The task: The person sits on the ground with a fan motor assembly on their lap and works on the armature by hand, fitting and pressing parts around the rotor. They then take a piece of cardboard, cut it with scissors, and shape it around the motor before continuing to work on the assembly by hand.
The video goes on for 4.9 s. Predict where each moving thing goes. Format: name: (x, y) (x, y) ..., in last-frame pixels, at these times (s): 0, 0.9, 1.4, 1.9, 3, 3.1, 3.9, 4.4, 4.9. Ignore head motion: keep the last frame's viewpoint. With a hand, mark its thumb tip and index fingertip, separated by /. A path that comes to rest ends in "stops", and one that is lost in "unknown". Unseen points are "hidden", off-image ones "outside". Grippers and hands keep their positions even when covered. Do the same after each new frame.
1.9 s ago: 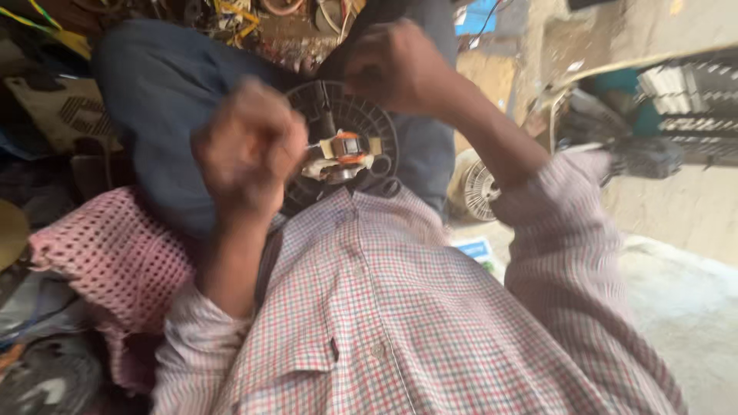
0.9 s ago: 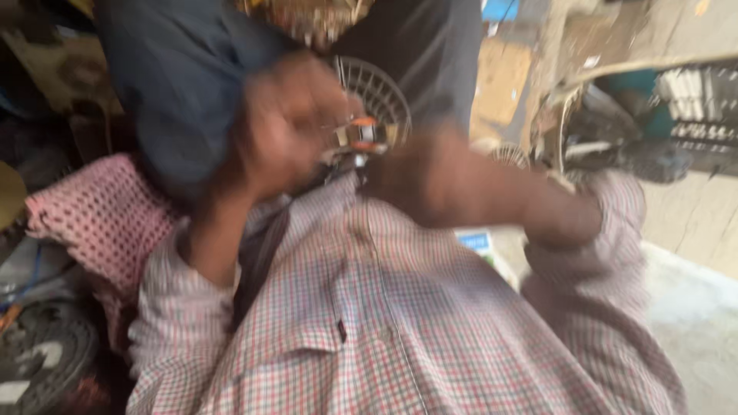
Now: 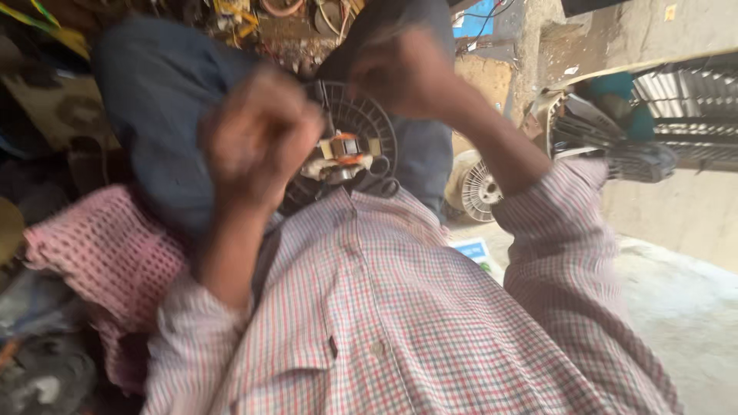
fan motor armature with copper coil: (344, 150) (338, 151) (334, 139) (335, 133) (338, 154) (337, 157) (339, 149) stops
left hand: (317, 134)/(307, 133) (336, 165)/(319, 113) (326, 149)/(304, 105) (322, 128)/(317, 101) (322, 172)/(299, 124) (319, 171)/(294, 122) (318, 130)/(312, 121) (334, 100)/(328, 100) (351, 205)/(356, 193)
right hand: (349, 89)/(355, 78) (383, 46)/(380, 48) (371, 107)/(335, 98) (374, 87)/(328, 92) (349, 179)/(343, 137) (346, 182)/(345, 139) (357, 124)/(353, 115) (386, 229)/(380, 221) (373, 226)/(360, 217)

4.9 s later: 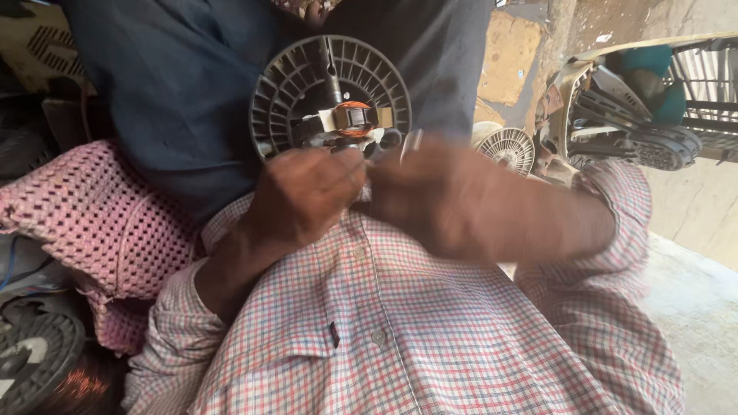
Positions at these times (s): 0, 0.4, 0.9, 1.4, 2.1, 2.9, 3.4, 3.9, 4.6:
left hand: (355, 180)/(362, 167) (315, 95)/(301, 93) (336, 168)/(334, 160) (359, 75)/(351, 69) (357, 139)/(354, 130) (334, 156)/(319, 156) (345, 163)/(355, 149) (370, 81)/(365, 66) (356, 103)/(343, 94)
right hand: (378, 209)/(365, 197) (367, 54)/(367, 49) (359, 117)/(376, 111) (378, 193)/(387, 191) (373, 153)/(369, 148) (353, 77)/(356, 68) (370, 151)/(364, 148) (377, 198)/(384, 191) (367, 187)/(379, 177)

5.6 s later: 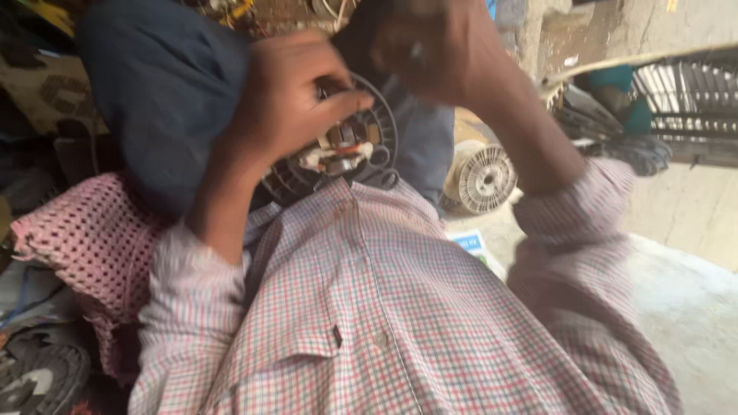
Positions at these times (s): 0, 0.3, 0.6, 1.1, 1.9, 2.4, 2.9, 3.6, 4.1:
left hand: (350, 102)/(330, 91) (346, 163)/(337, 152) (321, 111)/(309, 105) (325, 180)/(320, 179) (337, 101)/(321, 99) (332, 167)/(321, 161) (348, 102)/(326, 94) (345, 133)/(341, 127) (338, 114)/(323, 112)
right hand: (372, 58)/(380, 57) (356, 176)/(352, 173) (361, 63)/(362, 55) (332, 100)/(331, 97) (364, 65)/(365, 56) (342, 92)/(338, 88) outside (396, 251)/(381, 244) (367, 90)/(358, 80)

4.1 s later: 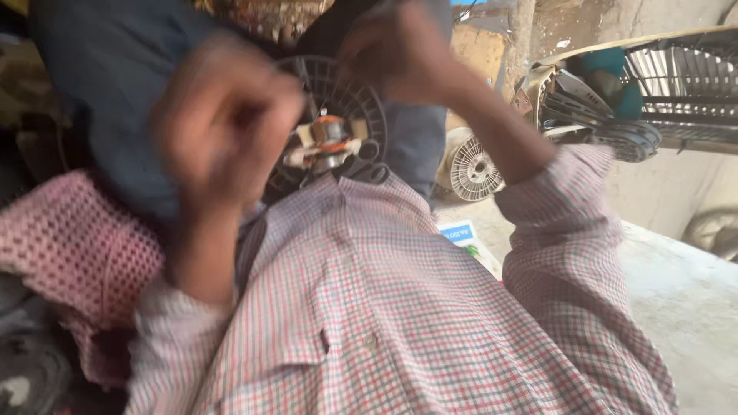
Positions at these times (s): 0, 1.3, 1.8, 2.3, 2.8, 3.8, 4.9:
left hand: (322, 106)/(305, 104) (295, 126)/(282, 126) (323, 175)/(320, 165) (333, 97)/(331, 93) (350, 97)/(337, 79) (304, 159)/(294, 148) (328, 84)/(320, 79)
right hand: (354, 77)/(344, 68) (336, 51)/(330, 50) (346, 123)/(330, 111) (365, 204)/(364, 200) (383, 124)/(374, 115) (337, 103)/(327, 89) (361, 197)/(367, 194)

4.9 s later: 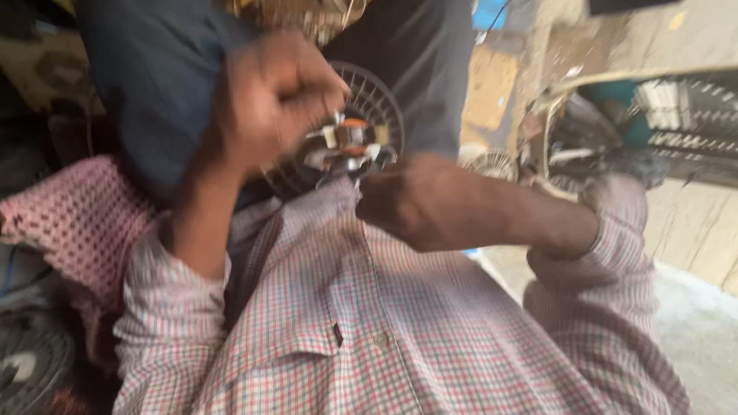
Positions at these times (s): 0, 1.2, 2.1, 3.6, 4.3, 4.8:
left hand: (353, 90)/(345, 85) (329, 125)/(314, 122) (325, 177)/(319, 177) (320, 138)/(309, 132) (323, 103)/(310, 103) (341, 198)/(337, 190)
right hand: (374, 202)/(379, 199) (384, 45)/(385, 38) (343, 101)/(351, 90) (369, 68)/(369, 63) (368, 67)/(367, 58) (353, 112)/(343, 107)

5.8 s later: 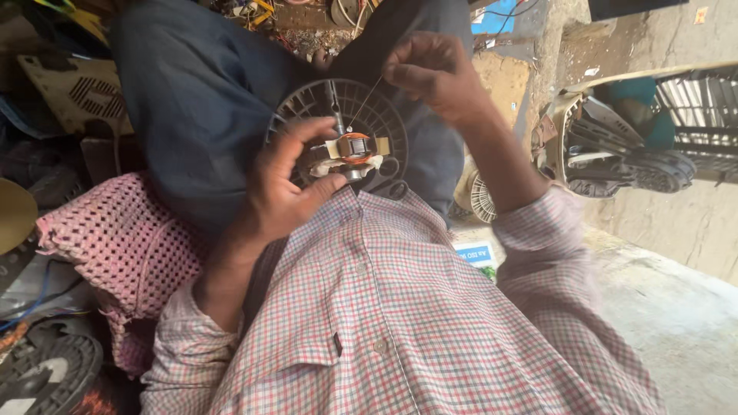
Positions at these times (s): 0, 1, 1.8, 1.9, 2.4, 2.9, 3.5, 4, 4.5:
fan motor armature with copper coil: (349, 151) (345, 146) (355, 177) (368, 176) (349, 161) (345, 154) (330, 148) (317, 143) (311, 112)
left hand: (335, 175)/(321, 128) (329, 144)/(326, 110) (340, 197)/(309, 134) (356, 198)/(324, 134) (342, 184)/(311, 120) (347, 174)/(319, 124) (335, 162)/(343, 155) (308, 155)/(291, 97) (301, 126)/(291, 74)
right hand: (383, 72)/(381, 71) (378, 93)/(336, 93) (400, 150)/(363, 132) (397, 184)/(370, 145) (363, 184)/(363, 139) (362, 177)/(361, 136) (346, 174)/(337, 132) (326, 163)/(329, 130) (318, 134)/(321, 102)

